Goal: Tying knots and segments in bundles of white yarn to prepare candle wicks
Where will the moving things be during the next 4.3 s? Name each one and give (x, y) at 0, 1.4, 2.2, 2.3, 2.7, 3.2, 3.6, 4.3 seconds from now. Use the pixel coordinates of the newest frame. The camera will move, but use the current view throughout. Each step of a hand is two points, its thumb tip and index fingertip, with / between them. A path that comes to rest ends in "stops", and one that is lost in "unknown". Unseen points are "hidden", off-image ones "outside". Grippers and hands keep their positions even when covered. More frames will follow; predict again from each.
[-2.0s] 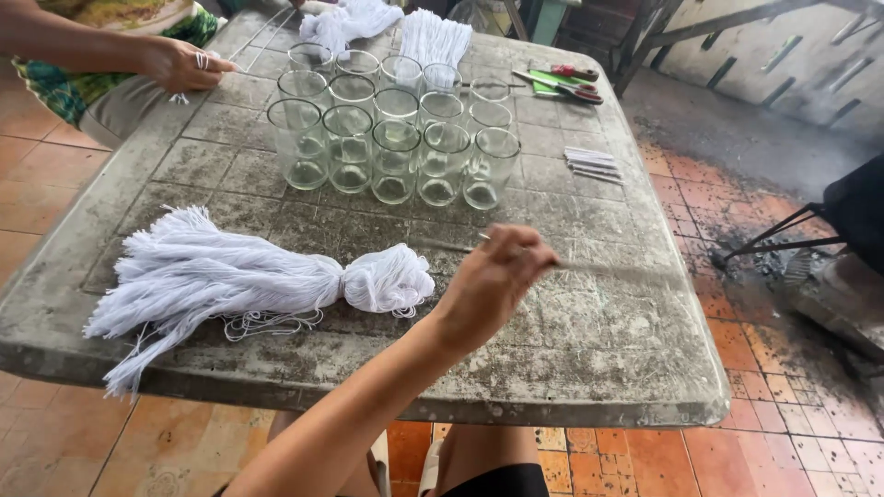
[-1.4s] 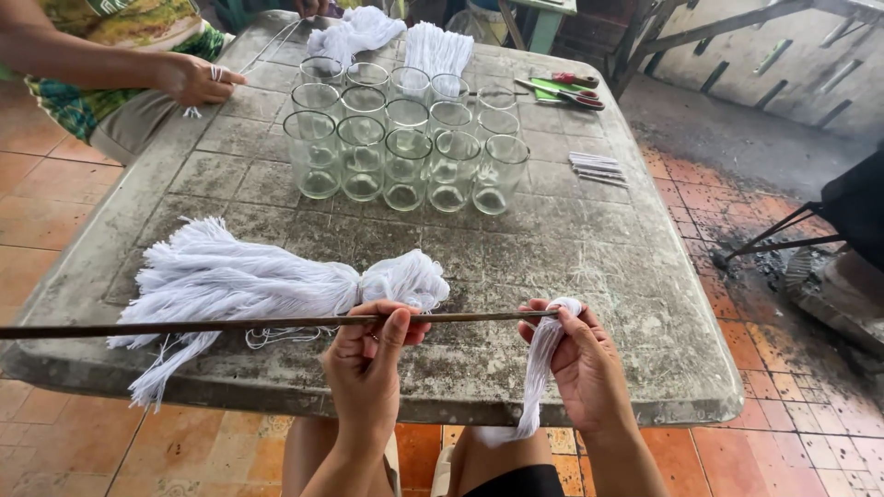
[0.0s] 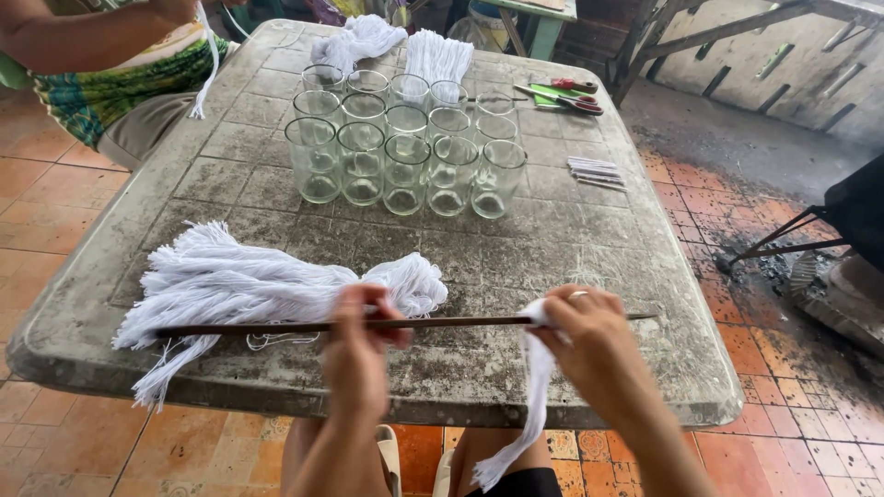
long thin dark stick: (403, 323) (630, 126) (574, 314) (577, 315) (589, 290) (604, 304) stops
small bunch of looped white wicks: (537, 398) (596, 262) (579, 250) (579, 251) (560, 228) (560, 241) stops
large tied bundle of white yarn: (274, 293) (274, 293) (274, 293) (274, 293) (274, 293) (293, 299) (302, 301) (302, 302)
left hand: (357, 297)/(388, 299) (585, 134)/(584, 140) (549, 315)/(562, 307) (522, 305)/(534, 298) (298, 256)/(310, 250) (419, 337)/(407, 274) (329, 340)/(342, 298) (406, 345)/(411, 339)
right hand: (532, 335)/(534, 327) (541, 327)/(528, 344) (563, 381)/(559, 400) (554, 370)/(551, 373) (558, 294)/(556, 287) (430, 327)/(442, 282) (445, 317)/(441, 320) (449, 347)/(448, 330)

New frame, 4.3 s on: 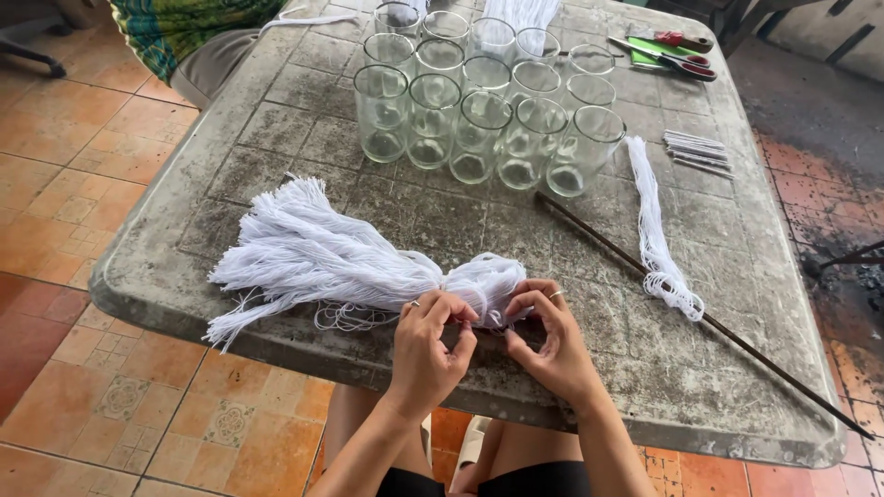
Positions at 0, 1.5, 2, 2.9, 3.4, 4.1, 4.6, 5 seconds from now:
large tied bundle of white yarn: (359, 269) (359, 269) (359, 269) (359, 269) (359, 269) (359, 269) (359, 269) (335, 262)
left hand: (464, 327)/(471, 322) (504, 292)/(500, 292) (501, 290)/(499, 295) (496, 298)/(494, 301) (483, 297)/(482, 296) (516, 310)/(510, 306) (527, 329)/(523, 283) (460, 294)/(470, 258)
right hand: (509, 334)/(511, 316) (536, 300)/(546, 298) (517, 310)/(500, 290) (512, 299)/(520, 292) (534, 301)/(541, 295) (552, 299)/(542, 306) (538, 310)/(530, 313) outside

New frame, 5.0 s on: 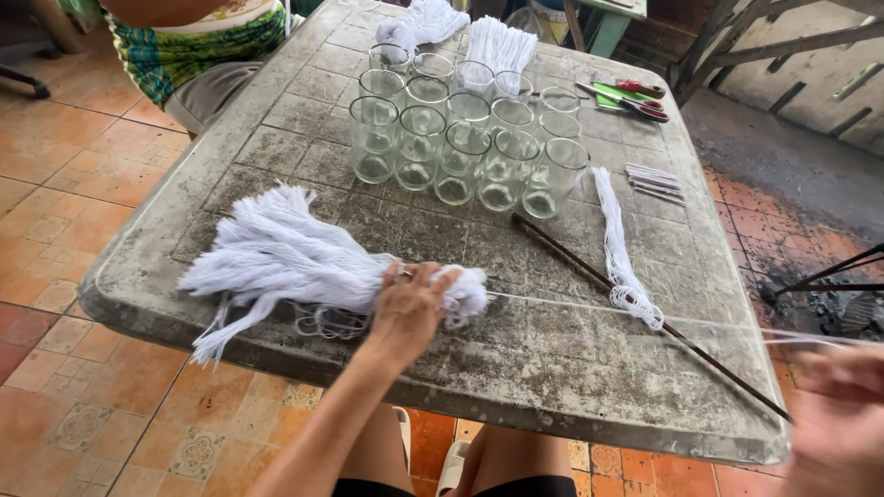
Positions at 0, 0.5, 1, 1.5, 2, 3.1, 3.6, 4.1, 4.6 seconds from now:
large tied bundle of white yarn: (329, 269) (307, 265) stops
single white yarn strand: (663, 319) (563, 339) (555, 338) (565, 341) (564, 339) (576, 348) (584, 357) (454, 355) (499, 366)
left hand: (446, 301)/(455, 268) (549, 358)/(570, 326) (397, 324)/(407, 309) (417, 348)/(411, 341) (428, 340)/(423, 333) (436, 337)/(425, 332) (426, 337)/(422, 343) (354, 353)/(356, 338) (520, 350)/(519, 324)
right hand: (863, 363)/(856, 368) (640, 305)/(636, 308) (692, 327)/(693, 335) (697, 332)/(697, 341) (696, 332)/(702, 347) (702, 343)/(701, 352) (665, 343)/(685, 330) (593, 324)/(577, 333) (562, 349)/(555, 361)

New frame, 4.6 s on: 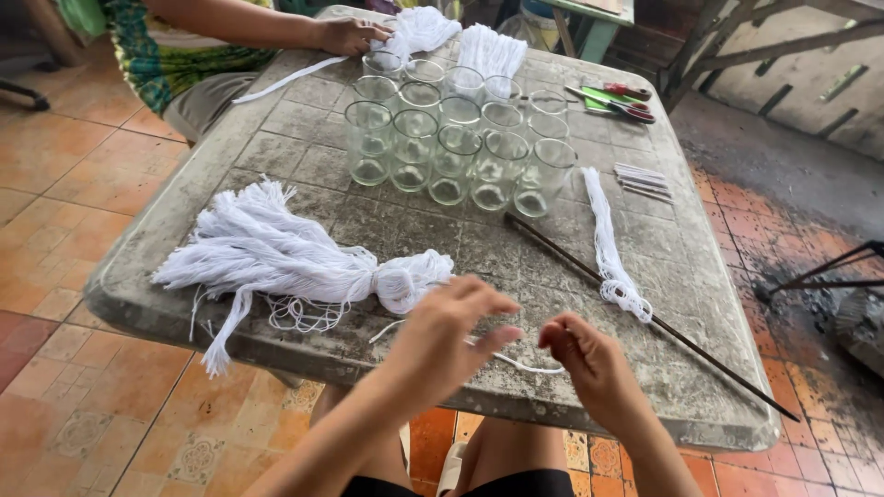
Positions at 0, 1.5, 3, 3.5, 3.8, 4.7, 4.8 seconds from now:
single white yarn strand: (490, 355) (447, 350) (474, 341) (478, 382) stops
left hand: (508, 334)/(506, 310) (491, 316)/(488, 317) (499, 314)/(496, 318) (477, 306)/(476, 315) (481, 311)/(481, 317) (475, 313)/(469, 307) (473, 312)/(468, 307)
right hand: (550, 337)/(544, 349) (514, 334)/(506, 327) (510, 316)/(502, 320) (509, 331)/(499, 335) (507, 328)/(486, 327) (497, 333)/(485, 328) (505, 331)/(494, 332)

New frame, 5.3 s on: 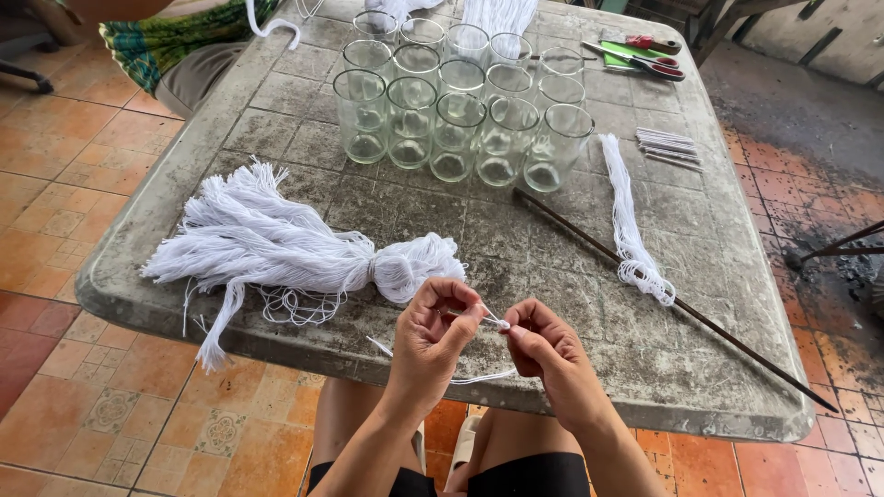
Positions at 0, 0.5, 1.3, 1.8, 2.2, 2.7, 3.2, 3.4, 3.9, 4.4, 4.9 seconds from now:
single white yarn strand: (483, 377) (484, 377) (488, 356) (512, 348) (481, 372) (532, 349) (631, 358) (558, 371) (478, 367) stops
left hand: (478, 309)/(472, 302) (478, 309)/(471, 304) (482, 308)/(465, 310) (491, 328)/(478, 312) (489, 337)/(482, 318) (504, 353)/(511, 380) (424, 266)/(420, 248) (427, 264)/(422, 265) (418, 272)/(415, 274) (416, 270)/(414, 274) (442, 289)/(448, 255)
right hand: (513, 330)/(507, 334) (511, 324)/(499, 327) (526, 319)/(503, 308) (519, 325)/(510, 333) (522, 331)/(500, 328) (592, 295)/(578, 283) (583, 266)/(567, 272) (460, 277)/(451, 271) (434, 258)/(434, 270) (425, 280)/(432, 275) (457, 279)/(464, 285)

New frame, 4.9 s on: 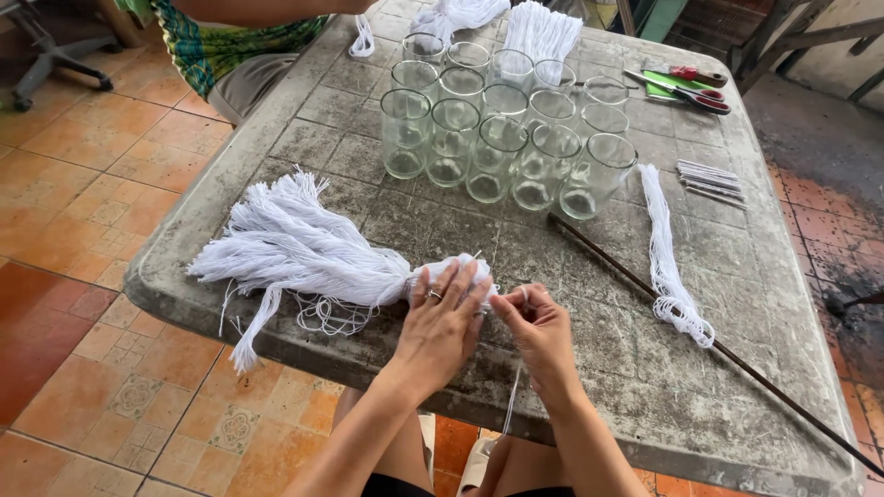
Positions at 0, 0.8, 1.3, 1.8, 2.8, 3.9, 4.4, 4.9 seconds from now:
single white yarn strand: (514, 391) (764, 439) (666, 446) (567, 453) (614, 428) (606, 443) (652, 421) (652, 428)
single white yarn strand: hidden (660, 346) (579, 338) (605, 341) (601, 349) (528, 356) (498, 311) (458, 354)
left hand: (477, 307)/(485, 274) (550, 354)/(534, 364) (459, 350)/(458, 333) (485, 389)/(474, 382) (476, 358)/(470, 355) (442, 326)/(440, 322) (337, 292)/(331, 285) (605, 339)/(607, 312)
right hand: (492, 298)/(498, 305) (793, 337)/(807, 348) (605, 331)/(622, 305) (511, 329)/(516, 326) (497, 364)/(512, 360) (534, 370)/(535, 375) (659, 344)/(652, 340) (607, 331)/(610, 332)

